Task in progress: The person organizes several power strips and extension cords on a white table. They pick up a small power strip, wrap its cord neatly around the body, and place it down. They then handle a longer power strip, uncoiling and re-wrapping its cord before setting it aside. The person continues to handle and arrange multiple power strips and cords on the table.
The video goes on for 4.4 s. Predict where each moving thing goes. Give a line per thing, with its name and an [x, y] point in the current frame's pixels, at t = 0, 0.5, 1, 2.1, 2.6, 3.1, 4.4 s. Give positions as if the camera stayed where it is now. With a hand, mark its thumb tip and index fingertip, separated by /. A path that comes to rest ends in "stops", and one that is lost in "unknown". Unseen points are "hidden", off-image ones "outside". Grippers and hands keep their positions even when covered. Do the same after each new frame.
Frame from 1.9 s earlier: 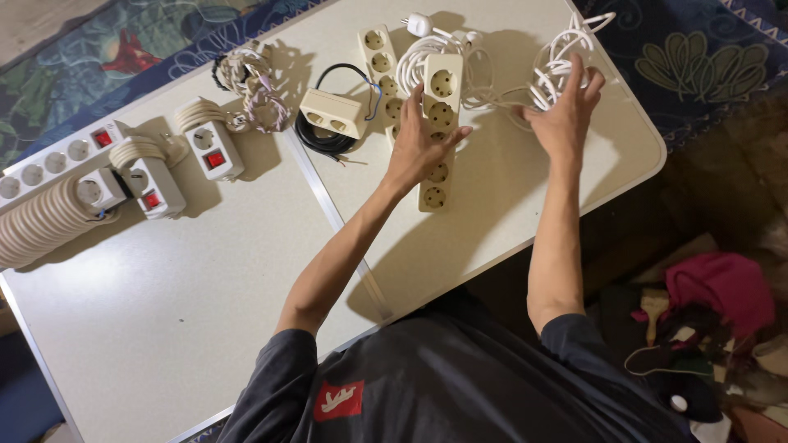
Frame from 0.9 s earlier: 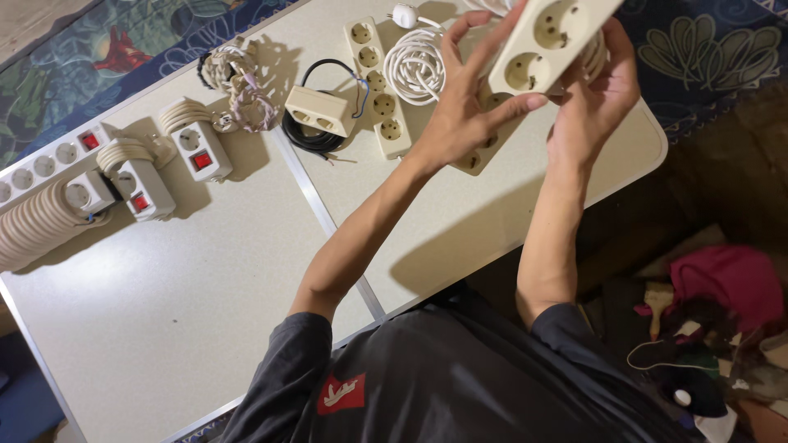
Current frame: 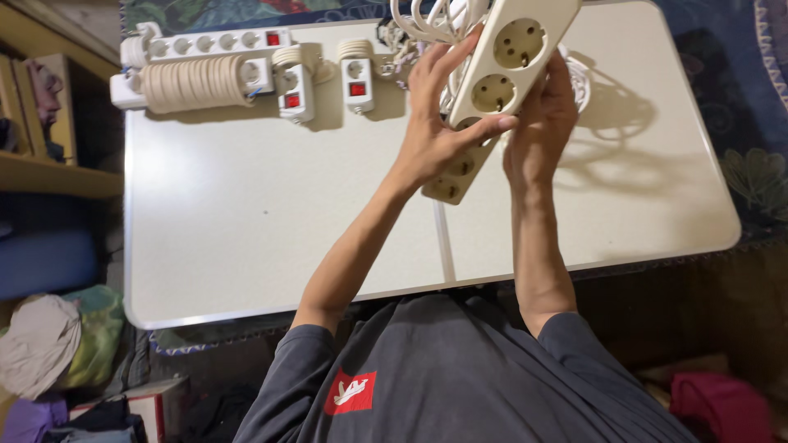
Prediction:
long cream power strip with white cord: [494, 95] [345, 145] [268, 177] [318, 180] [348, 177] [353, 165] [351, 180]
left hand: [508, 131]/[474, 43] [362, 165]/[309, 105] [281, 205]/[212, 153] [233, 170]/[236, 163] [247, 163]/[238, 146] [236, 175]/[247, 152] [241, 169]/[235, 138]
right hand: [533, 67]/[534, 39] [318, 173]/[345, 94] [263, 171]/[262, 133] [307, 160]/[309, 141] [320, 161]/[325, 133] [345, 150]/[352, 143] [306, 123]/[302, 93]

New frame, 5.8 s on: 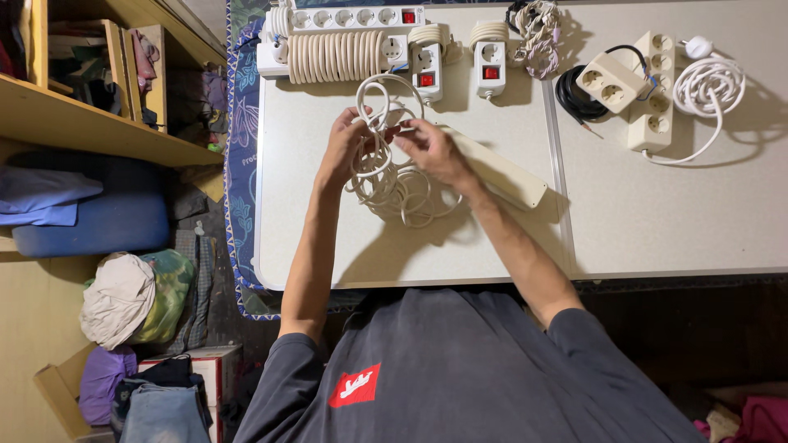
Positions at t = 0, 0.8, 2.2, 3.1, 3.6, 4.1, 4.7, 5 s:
long cream power strip with white cord: [490, 170] [496, 170] [471, 160] [489, 173] [496, 171] [486, 170] [473, 165] [460, 168]
left hand: [368, 117]/[369, 111] [382, 130]/[379, 115] [437, 147]/[441, 123] [466, 154]/[475, 135] [453, 153]/[454, 143] [416, 156]/[425, 154] [399, 119]/[383, 112] [379, 108]/[376, 105]
right hand: [401, 140]/[403, 133] [398, 147]/[401, 127] [541, 89]/[501, 79] [488, 158]/[487, 145] [536, 147]/[524, 134] [542, 150]/[532, 139] [530, 148]/[530, 138] [524, 116]/[527, 112]

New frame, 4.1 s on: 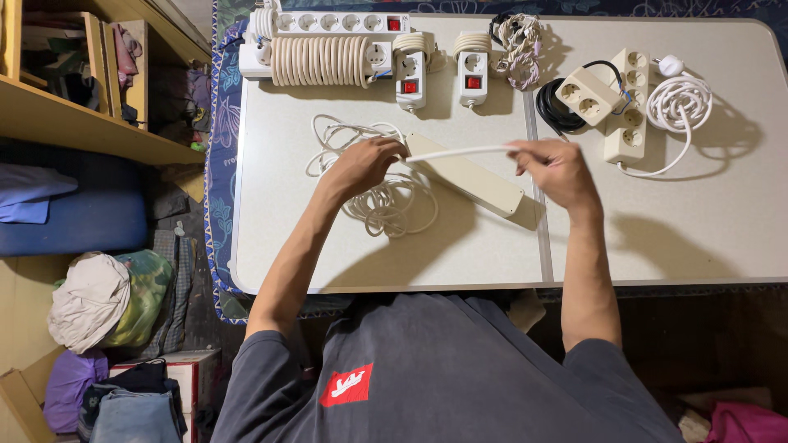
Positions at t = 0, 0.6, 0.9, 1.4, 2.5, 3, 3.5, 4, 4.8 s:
long cream power strip with white cord: [463, 174] [450, 168] [437, 171] [437, 169] [442, 168] [437, 169] [438, 172] [440, 167] [423, 146]
left hand: [395, 158]/[404, 156] [378, 121]/[362, 113] [357, 109]/[353, 106] [376, 129]/[377, 121] [370, 139]/[391, 123] [365, 128]/[363, 103] [330, 128]/[329, 120] [330, 111]/[340, 104] [329, 101]/[336, 101]
right hand: [517, 156]/[507, 144] [506, 153]/[505, 143] [500, 122]/[502, 118] [492, 132]/[493, 117] [506, 149]/[510, 135] [394, 119]/[390, 105] [407, 96]/[403, 91] [412, 113]/[408, 107] [418, 165]/[427, 112]

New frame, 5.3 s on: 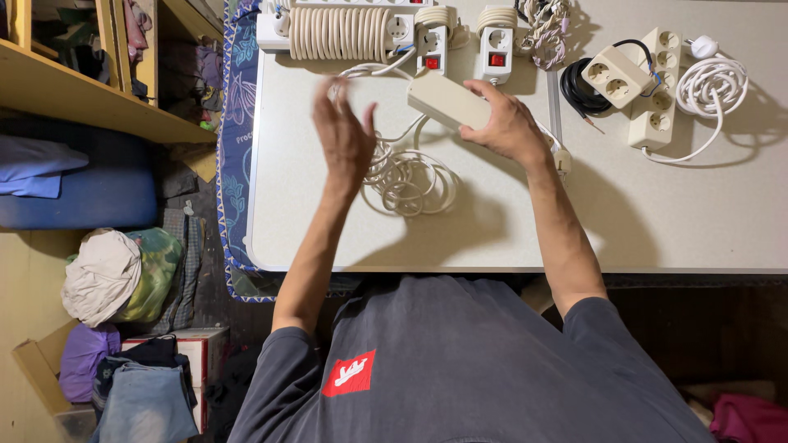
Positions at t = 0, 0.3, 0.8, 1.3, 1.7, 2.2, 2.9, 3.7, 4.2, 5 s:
long cream power strip with white cord: [474, 116] [471, 112] [480, 99] [457, 112] [459, 110] [456, 110] [448, 110] [468, 117] [463, 135] [469, 144]
left hand: [372, 101]/[344, 81] [430, 150]/[404, 112] [431, 185]/[434, 176] [437, 158]/[442, 153] [393, 114]/[397, 105] [364, 91]/[367, 81] [390, 104]/[404, 114] [382, 122]/[392, 121] [385, 99]/[398, 94] [364, 64]/[383, 59]
right hand: [462, 131]/[469, 81] [464, 129]/[469, 82] [468, 124]/[467, 76] [441, 129]/[434, 94] [484, 105]/[472, 115] [459, 101]/[462, 54] [425, 81]/[422, 66] [426, 73]/[423, 61] [433, 102]/[423, 94] [466, 65]/[439, 79]

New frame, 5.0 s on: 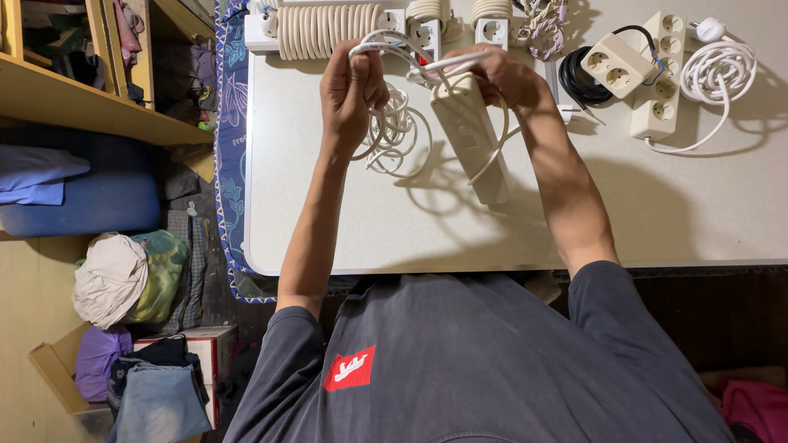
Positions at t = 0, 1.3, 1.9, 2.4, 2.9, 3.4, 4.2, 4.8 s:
long cream power strip with white cord: [470, 138] [444, 85] [458, 91] [458, 115] [465, 118] [458, 93] [435, 121] [369, 39]
left hand: [359, 60]/[379, 53] [302, 55]/[320, 59] [327, 69]/[346, 80] [350, 99]/[331, 74] [416, 143]/[413, 99] [404, 137]/[388, 118] [367, 143]/[373, 126] [353, 90]/[372, 86]
right hand: [466, 56]/[438, 71] [488, 150]/[470, 139] [520, 136]/[506, 109] [516, 125]/[510, 114] [528, 124]/[524, 132] [498, 94]/[495, 105] [524, 36]/[517, 68] [378, 177]/[382, 118]

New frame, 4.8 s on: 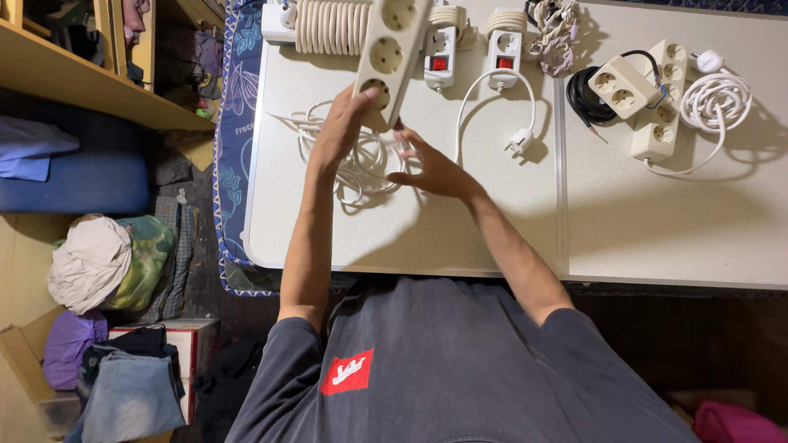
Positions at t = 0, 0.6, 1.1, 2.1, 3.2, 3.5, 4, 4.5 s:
long cream power strip with white cord: [392, 43] [327, 44] [290, 50] [310, 139] [333, 141] [328, 143] [331, 132] [333, 134]
left hand: [372, 91]/[389, 90] [334, 82]/[362, 81] [319, 92]/[349, 93] [380, 116]/[389, 113] [360, 122]/[315, 94] [345, 118]/[315, 89] [347, 130]/[339, 94] [352, 133]/[347, 109]
right hand: [387, 180]/[394, 122] [409, 145]/[401, 133] [491, 148]/[490, 132] [398, 136]/[382, 84] [379, 133]/[388, 78] [385, 171]/[388, 124] [397, 148]/[404, 127] [401, 143]/[410, 123]

